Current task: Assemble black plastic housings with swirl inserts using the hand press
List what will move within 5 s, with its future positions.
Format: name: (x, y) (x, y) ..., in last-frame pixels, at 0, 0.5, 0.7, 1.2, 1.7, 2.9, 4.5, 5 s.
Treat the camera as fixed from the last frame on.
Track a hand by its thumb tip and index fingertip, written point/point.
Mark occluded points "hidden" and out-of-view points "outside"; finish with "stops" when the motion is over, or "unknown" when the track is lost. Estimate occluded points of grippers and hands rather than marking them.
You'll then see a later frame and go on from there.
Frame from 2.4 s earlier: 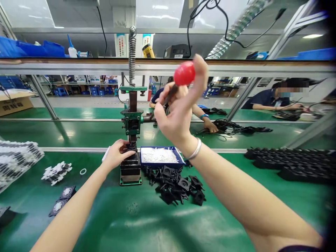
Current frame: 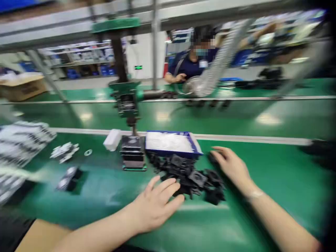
black housing with swirl insert: (65, 183) (65, 183) (67, 191) (146, 209) (149, 213) (139, 210) (129, 138) (127, 138)
black cover with nozzle: hidden hidden hidden (163, 209) (162, 205) (144, 207) (130, 133) (128, 133)
left hand: (166, 203)/(178, 197) (70, 182)/(49, 170) (78, 187)/(62, 173) (152, 220)/(147, 199) (150, 224)/(147, 196) (149, 222)/(145, 195) (133, 140)/(131, 130) (132, 141)/(130, 131)
right hand: (209, 151)/(210, 152) (175, 198)/(169, 188) (161, 223)/(152, 208) (162, 214)/(164, 210) (162, 211)/(163, 206) (144, 212)/(144, 206) unknown

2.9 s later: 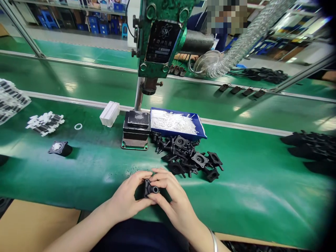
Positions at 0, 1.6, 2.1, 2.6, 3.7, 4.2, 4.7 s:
black housing with swirl insert: (143, 189) (135, 112) (133, 112) (135, 114) (333, 164) (329, 158) hidden
black cover with nozzle: (151, 188) (139, 106) (136, 106) (138, 106) outside (333, 154) hidden
left hand: (154, 201)/(151, 176) (144, 115)/(139, 102) (143, 116)/(138, 103) (144, 118)/(137, 107) unknown

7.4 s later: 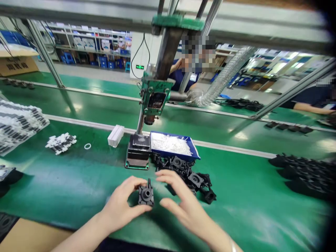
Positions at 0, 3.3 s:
black housing with swirl insert: (146, 197) outside
black cover with nozzle: (146, 193) outside
left hand: (147, 202)/(147, 182) (212, 227)/(227, 236)
right hand: (160, 195)/(157, 179) (258, 192)/(253, 191)

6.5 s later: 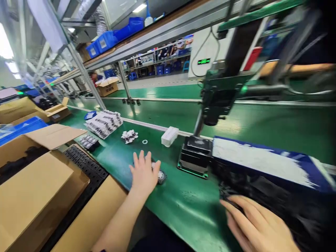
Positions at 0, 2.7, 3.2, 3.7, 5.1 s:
batch of black swirl housings: (159, 176) (188, 189) stops
batch of black swirl housings: (89, 142) (98, 139) (102, 146) (132, 159) (144, 165)
left hand: (157, 163)/(150, 154) (96, 132)/(90, 132) (101, 138)/(95, 137) (128, 146)/(122, 143) (140, 177)/(148, 154)

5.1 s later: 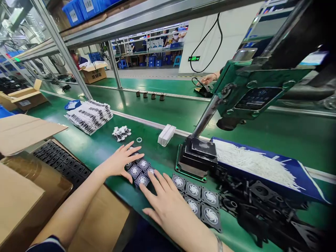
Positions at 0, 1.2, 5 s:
batch of black swirl housings: (195, 200) (186, 197) (203, 202)
batch of black swirl housings: (141, 173) (150, 175) (148, 172)
left hand: (134, 182)/(143, 155) (141, 188)/(146, 148) (242, 224)/(244, 201)
right hand: (142, 209)/(141, 184) (192, 214)/(192, 184) (275, 151)/(273, 161)

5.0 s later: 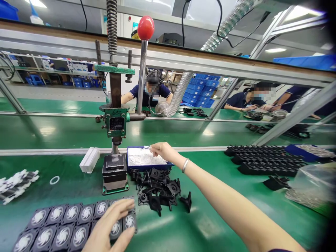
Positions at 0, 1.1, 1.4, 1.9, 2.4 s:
bunch of small white pins: (149, 148) (143, 186) (138, 185) (140, 186) (145, 201)
left hand: (133, 219)/(135, 196) (143, 178)/(149, 175) (136, 176)/(143, 171) (141, 183)/(146, 179) (154, 198)/(159, 203)
right hand: (151, 149)/(152, 155) (149, 195)/(147, 198) (147, 192)/(145, 193) (144, 187)/(147, 190) (146, 197)/(145, 199)

